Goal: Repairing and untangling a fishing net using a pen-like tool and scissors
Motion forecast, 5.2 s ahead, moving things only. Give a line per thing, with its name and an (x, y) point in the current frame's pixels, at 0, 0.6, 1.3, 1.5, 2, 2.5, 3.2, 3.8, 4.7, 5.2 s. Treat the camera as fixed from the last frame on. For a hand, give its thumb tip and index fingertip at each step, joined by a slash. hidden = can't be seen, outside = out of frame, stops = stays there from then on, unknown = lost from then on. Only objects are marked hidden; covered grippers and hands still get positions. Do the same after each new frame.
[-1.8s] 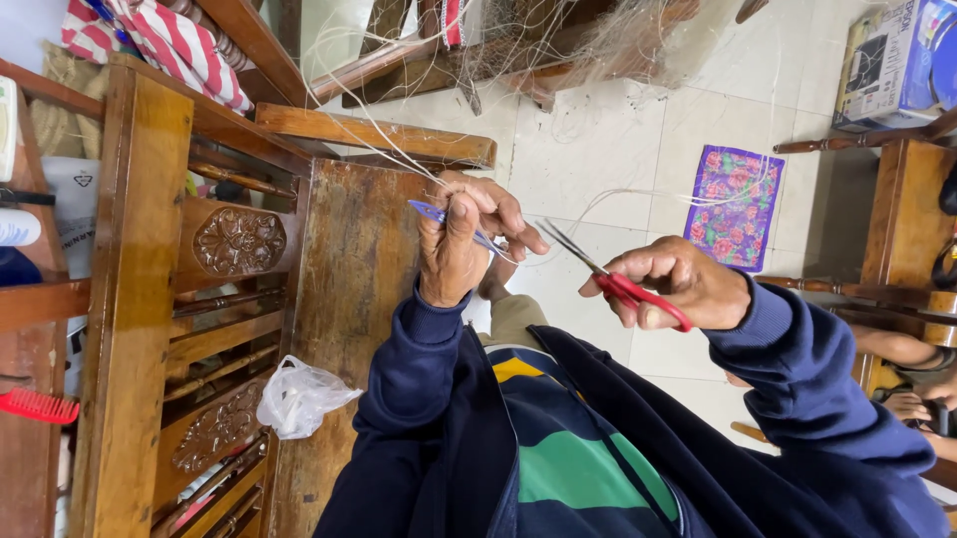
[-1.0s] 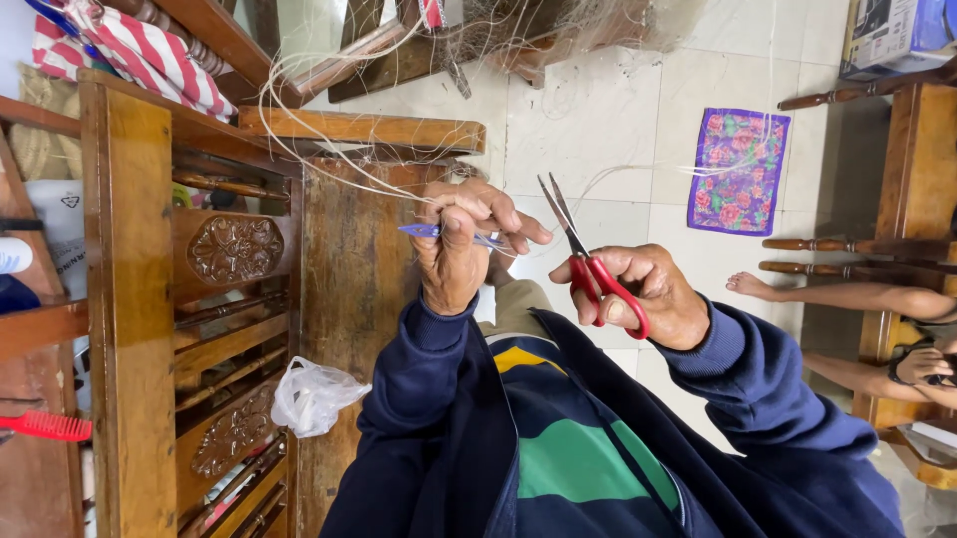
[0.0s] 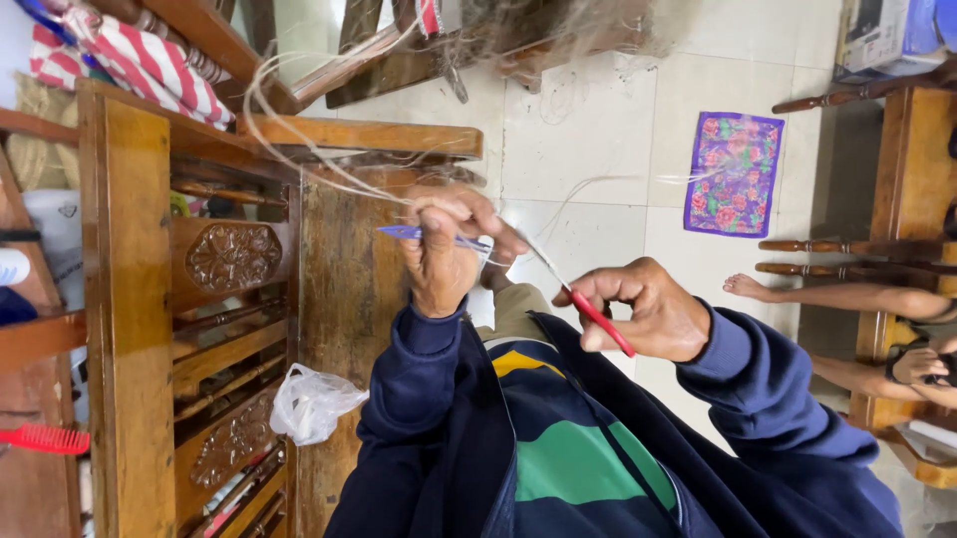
red-handled scissors: (574, 296) (580, 332) (648, 230) (650, 226) (645, 214) (644, 216) (704, 243) (809, 174) (797, 224) (811, 219)
blue pen-like netting needle: (432, 238) (425, 234) (424, 277) (431, 278) (444, 290) (445, 295) (417, 277) (412, 253) (370, 115) (386, 113)
tangled translucent fishing net: (516, 48) (534, 43) (563, 27) (575, 29) (563, 36) (561, 42) (579, 11) (633, 10) (589, 24) (590, 29)
left hand: (426, 224)/(460, 218) (406, 212)/(440, 205) (398, 251)/(443, 251) (407, 253)/(448, 257) (419, 264)/(461, 270) (416, 269)/(461, 279) (388, 255)/(431, 253) (395, 230)/(427, 233) (354, 70)/(387, 80) (378, 67)/(409, 81)
right hand: (580, 342)/(571, 315) (593, 387)/(567, 340) (613, 219)/(675, 183) (624, 221)/(676, 188) (639, 198)/(675, 176) (650, 199)/(677, 169) (645, 235)/(689, 201) (767, 162)/(781, 131) (733, 227)/(761, 209) (754, 212)/(774, 202)

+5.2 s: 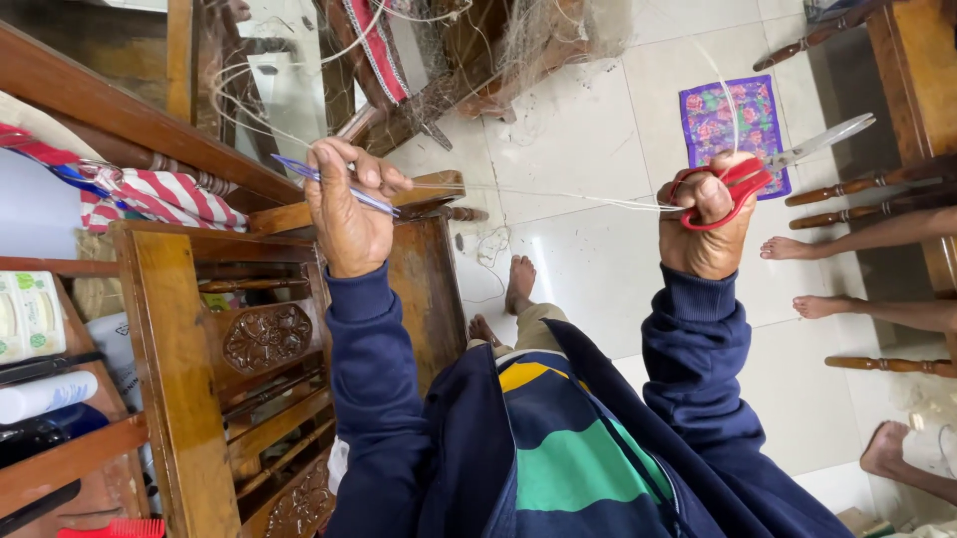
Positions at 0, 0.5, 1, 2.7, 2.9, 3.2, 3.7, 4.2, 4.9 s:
red-handled scissors: (760, 170) (732, 166) (642, 181) hidden (853, 188) (531, 261) (426, 208) (409, 200) (416, 206)
blue pen-like netting needle: (335, 185) (353, 187) (309, 190) (98, 205) (216, 191) (191, 223) (199, 221) (216, 184) (294, 191)
tangled translucent fishing net: (486, 67) (502, 37) (493, 21) (524, 28) (447, 68) (370, 78) (271, 58) (270, 20) outside
left hand: (317, 150)/(349, 153) (342, 155)/(365, 158) (286, 158)/(312, 148) (153, 155)/(229, 139) (247, 159)/(286, 161) (221, 192)/(282, 186) (227, 186)/(273, 180) (252, 155)/(270, 152) (316, 163)/(340, 156)
right hand: (703, 179)/(721, 165) (668, 169)/(689, 159) (580, 183)/(597, 172) unknown

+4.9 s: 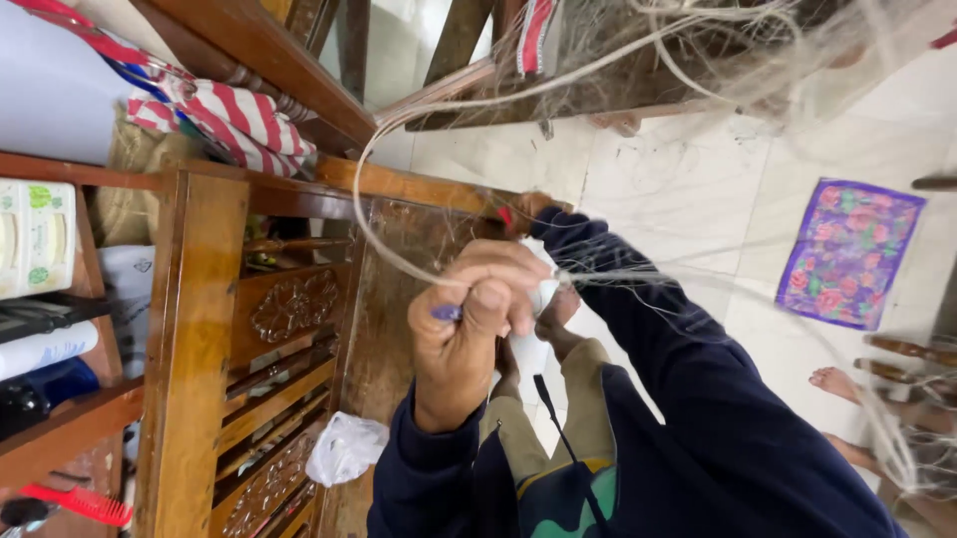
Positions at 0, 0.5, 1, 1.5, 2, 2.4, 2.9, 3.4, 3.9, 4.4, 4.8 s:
red-handled scissors: (504, 217) (543, 281) (557, 308) (565, 362) (554, 327) (569, 278) (514, 220) (488, 192) (520, 206) stops
blue pen-like netting needle: (447, 312) (470, 266) (524, 257) (552, 312) (524, 290) (516, 247) (460, 249) (481, 264) (668, 360) (653, 318) (899, 249)
tangled translucent fishing net: (703, 67) (726, 38) outside outside (783, 53) (753, 79) (639, 65) (723, 2) (847, 10) (954, 157) outside
left hand: (494, 284)/(530, 283) (489, 233)/(518, 240) (564, 245)/(583, 259) (593, 317)/(605, 331) (557, 257)/(568, 266) (549, 230)/(565, 235) (502, 210)/(526, 208) (521, 231)/(545, 233) (737, 352)/(749, 334) (697, 312)/(724, 305) outside
right hand: (505, 229)/(513, 225) (537, 336)/(569, 316) (548, 359)/(546, 327) (570, 411)/(554, 359) (600, 300)/(540, 257) (627, 277)/(537, 255) (497, 214)/(500, 197) (493, 212)/(497, 173) (765, 337)/(718, 302) outside outside

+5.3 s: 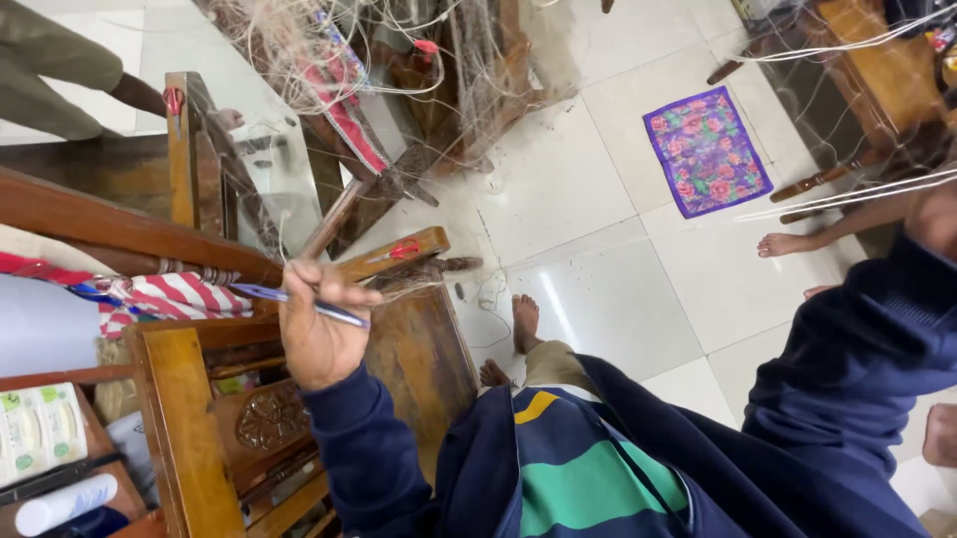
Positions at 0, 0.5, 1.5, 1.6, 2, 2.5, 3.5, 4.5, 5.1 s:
blue pen-like netting needle: (301, 302) (310, 303) (375, 282) (347, 271) (349, 288) (326, 291) (287, 323) (358, 319) (356, 337)
tangled translucent fishing net: (426, 82) (411, 109) (409, 90) (409, 79) (414, 93) (418, 89) (402, 102) (420, 120) (408, 129)
left hand: (285, 274)/(310, 264) (301, 269)/(315, 262) (357, 254)/(376, 243) (316, 246)/(338, 236) (326, 263)/(344, 258) (296, 267)/(313, 259) (257, 301)/(272, 291) (337, 296)/(351, 286) (330, 315)/(344, 307)
right hand: outside/(946, 150) (726, 72)/(720, 69) (578, 192)/(550, 195) (595, 192)/(568, 192) (657, 176)/(633, 178) (691, 162)/(673, 159) (644, 152)/(627, 155) (658, 105)/(641, 103) (593, 129)/(574, 101)

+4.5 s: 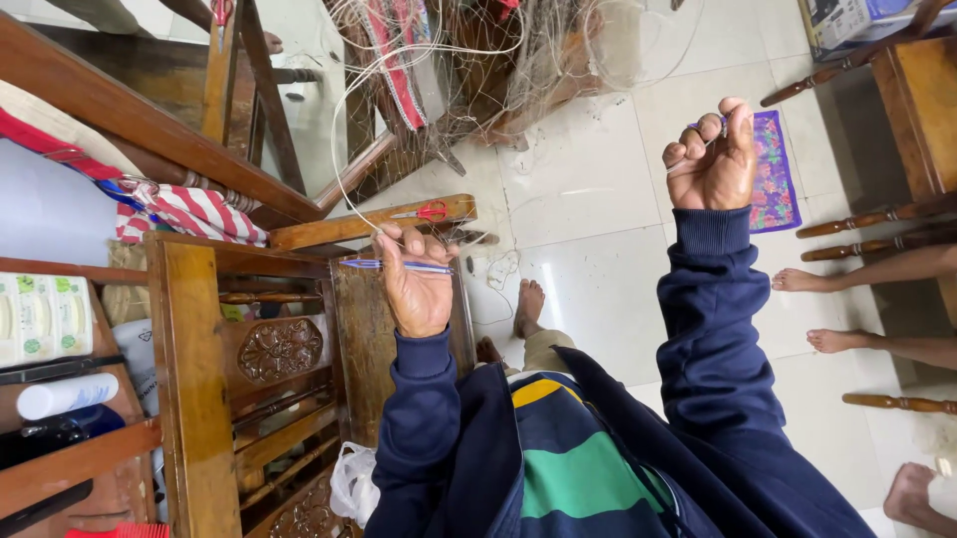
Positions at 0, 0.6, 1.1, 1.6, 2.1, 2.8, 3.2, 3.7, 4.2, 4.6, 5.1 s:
blue pen-like netting needle: (398, 266) (397, 283) (381, 289) (382, 301) (403, 241) (443, 239) (439, 214) (470, 249) (517, 251) (532, 222) (464, 231)
tangled translucent fishing net: (501, 75) (494, 79) (497, 74) (498, 82) (519, 87) (522, 76) (530, 86) (518, 85) (538, 82) (536, 85) (522, 92)
left hand: (381, 239)/(396, 232) (375, 256)/(391, 250) (369, 267)/(390, 260) (369, 274)/(388, 267) (381, 214)/(398, 204) (426, 210)/(446, 210) (416, 183)/(437, 173) (462, 214)/(490, 192) (529, 229)/(565, 197) (547, 198)/(580, 183) (455, 198)/(474, 207)
right hand: (746, 109)/(728, 103) (675, 120)/(661, 87) (537, 209)/(506, 187) (484, 185)/(470, 190) (621, 213)/(595, 198) (650, 213)/(627, 203) (631, 222)/(606, 210) (645, 224)/(622, 212) (665, 224)/(644, 207) (645, 224)/(621, 210) (657, 207)/(642, 198)

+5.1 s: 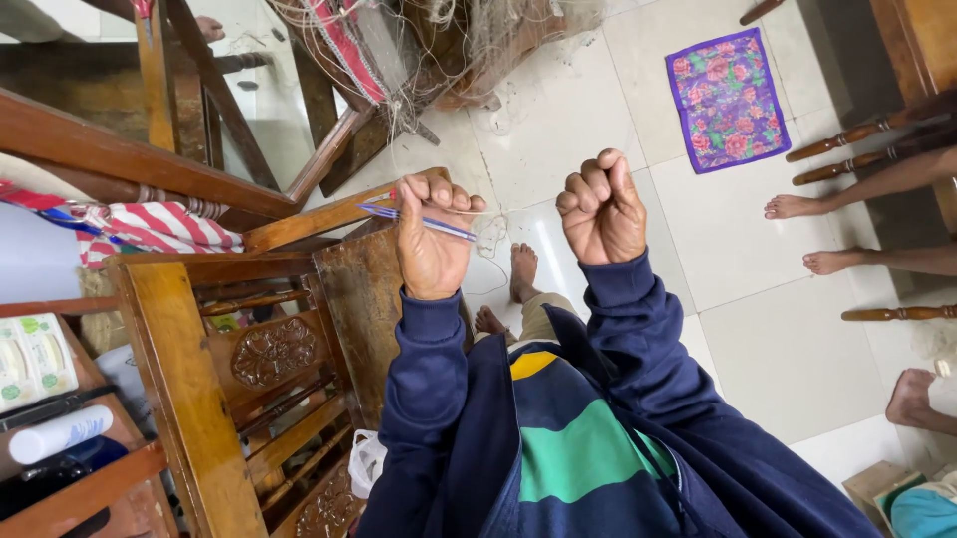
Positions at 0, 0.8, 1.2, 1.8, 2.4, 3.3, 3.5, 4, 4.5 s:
blue pen-like netting needle: (419, 221) (341, 233) (332, 235) (347, 201) (372, 220) (377, 195) (380, 197) (381, 202) (373, 220)
tangled translucent fishing net: (456, 60) (466, 51) (462, 63) (463, 54) (428, 56) (464, 56) (463, 62) (461, 77) (459, 84)
left hand: (403, 187)/(425, 194) (313, 204)/(335, 205) (307, 205)/(329, 200) (324, 166)/(344, 154) (352, 187)/(367, 174) (357, 160)/(377, 148) (361, 162)/(378, 151) (354, 170)/(372, 152) (350, 187)/(365, 177)
right hand: (621, 166)/(603, 158) (607, 147)/(582, 139) (625, 142)/(600, 123) (633, 139)/(620, 114) (611, 146)/(599, 143) (690, 143)/(670, 141) (680, 151)/(663, 147) (661, 161)/(667, 141) (638, 162)/(650, 133)

